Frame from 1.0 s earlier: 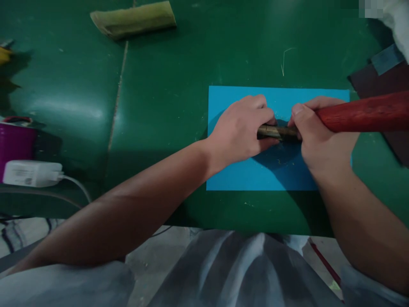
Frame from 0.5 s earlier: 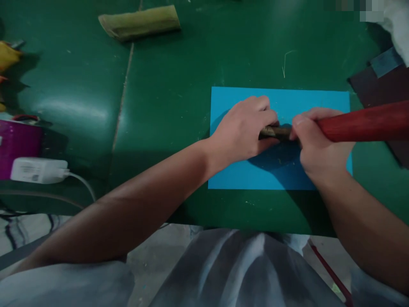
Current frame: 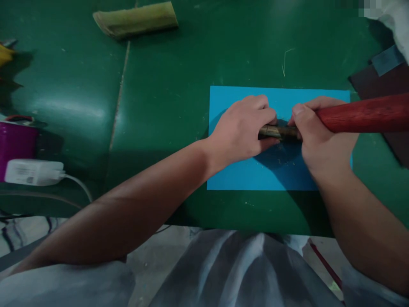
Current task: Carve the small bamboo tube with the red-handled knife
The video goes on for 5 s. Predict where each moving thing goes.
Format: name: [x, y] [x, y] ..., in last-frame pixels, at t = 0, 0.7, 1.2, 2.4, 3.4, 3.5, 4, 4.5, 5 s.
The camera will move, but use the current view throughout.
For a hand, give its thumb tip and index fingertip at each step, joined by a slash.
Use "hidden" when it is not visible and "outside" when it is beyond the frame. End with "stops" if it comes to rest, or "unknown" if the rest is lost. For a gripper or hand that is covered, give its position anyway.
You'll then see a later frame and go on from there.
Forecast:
right hand: [296, 108]/[295, 124] [300, 106]/[299, 124] [297, 106]/[297, 121] [290, 97]/[297, 115] [289, 113]/[295, 130] [295, 107]/[297, 128] [296, 106]/[296, 123] [294, 108]/[297, 128] [294, 105]/[296, 124]

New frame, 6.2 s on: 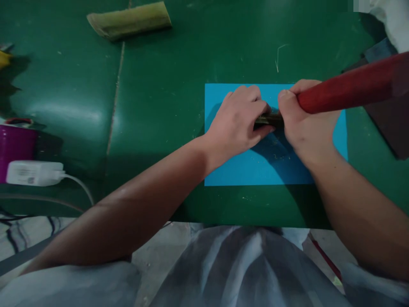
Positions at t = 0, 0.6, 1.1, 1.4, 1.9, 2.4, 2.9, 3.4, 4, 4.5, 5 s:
red-handled carving knife: [342, 91] [345, 92] [345, 96] [345, 85] [346, 84] [349, 81] [347, 81] [347, 81] [354, 78] [350, 78] [345, 77]
right hand: [278, 91]/[286, 105] [283, 91]/[289, 112] [279, 92]/[288, 112] [283, 98]/[289, 111] [284, 90]/[288, 107] [282, 88]/[288, 106] [277, 90]/[288, 107] [281, 89]/[286, 105] [281, 87]/[290, 109] [281, 94]/[288, 111] [271, 85]/[289, 112]

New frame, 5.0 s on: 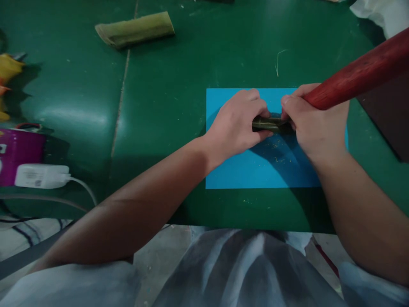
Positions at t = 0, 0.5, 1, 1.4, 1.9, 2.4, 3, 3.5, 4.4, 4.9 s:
red-handled carving knife: [345, 81] [347, 78] [355, 91] [369, 111] [397, 103] [379, 122] [335, 116] [349, 115] [357, 120] [361, 122]
small green bamboo tube: [267, 125] [267, 125] [270, 130] [272, 130] [277, 133] [276, 133] [275, 125] [271, 102] [273, 129] [268, 131]
left hand: [266, 130]/[263, 124] [266, 130]/[262, 124] [264, 134]/[264, 127] [272, 137]/[266, 126] [269, 135]/[269, 124] [267, 133]/[271, 124] [263, 126]/[271, 113] [273, 92]/[246, 96] [274, 139]/[276, 128] [270, 139]/[269, 131]
right hand: [271, 89]/[289, 115] [271, 92]/[288, 114] [280, 91]/[289, 109] [293, 91]/[298, 119] [315, 92]/[309, 110] [306, 90]/[310, 90] [279, 113]/[289, 108] [287, 100]/[293, 99] unknown

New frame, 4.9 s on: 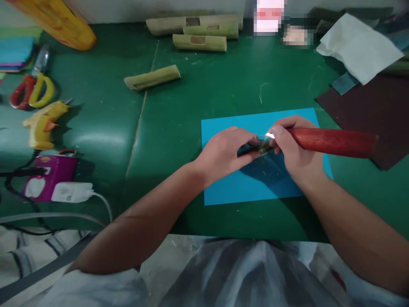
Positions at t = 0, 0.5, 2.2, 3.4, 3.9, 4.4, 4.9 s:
red-handled carving knife: [321, 141] [322, 145] [282, 153] [234, 67] [221, 149] [224, 156] [224, 155]
small green bamboo tube: [257, 148] [254, 156] [253, 157] [253, 153] [253, 155] stops
left hand: [258, 154]/[258, 147] [244, 161]/[246, 154] [280, 183]/[271, 142] outside/[276, 53] [256, 140]/[255, 144] [254, 149]/[252, 157] [260, 146]/[252, 157]
right hand: [268, 123]/[270, 135] [266, 129]/[270, 134] [252, 143]/[261, 145] [263, 158]/[266, 153] [258, 160]/[264, 160] [260, 161]/[265, 162] [257, 159]/[262, 162]

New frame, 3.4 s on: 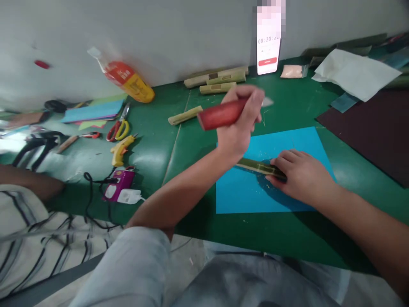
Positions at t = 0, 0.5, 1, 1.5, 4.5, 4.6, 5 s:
red-handled carving knife: [230, 113] [228, 164] [230, 170] [231, 169] [224, 164] [224, 163] [230, 166]
left hand: [266, 81]/[260, 99] [256, 157]/[257, 160] [255, 164]/[255, 171] [261, 162]/[255, 171] [259, 159]/[251, 170] stops
right hand: [269, 172]/[273, 168] [265, 175]/[271, 175] [265, 175]/[271, 176] [263, 173]/[268, 177] [262, 173]/[266, 176] stops

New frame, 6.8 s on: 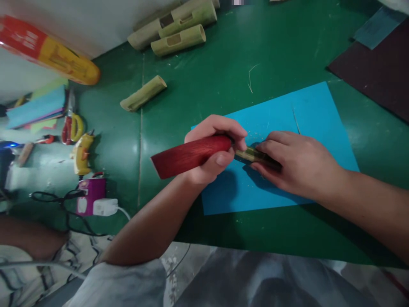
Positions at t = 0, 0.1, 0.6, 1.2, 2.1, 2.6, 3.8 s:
red-handled carving knife: [194, 154] [194, 152] [198, 156] [199, 161] [200, 149] hidden [210, 139]
left hand: [231, 158]/[246, 141] [234, 146]/[243, 143] [242, 156]/[253, 148] [256, 152]/[236, 162] [243, 145]/[235, 156] unknown

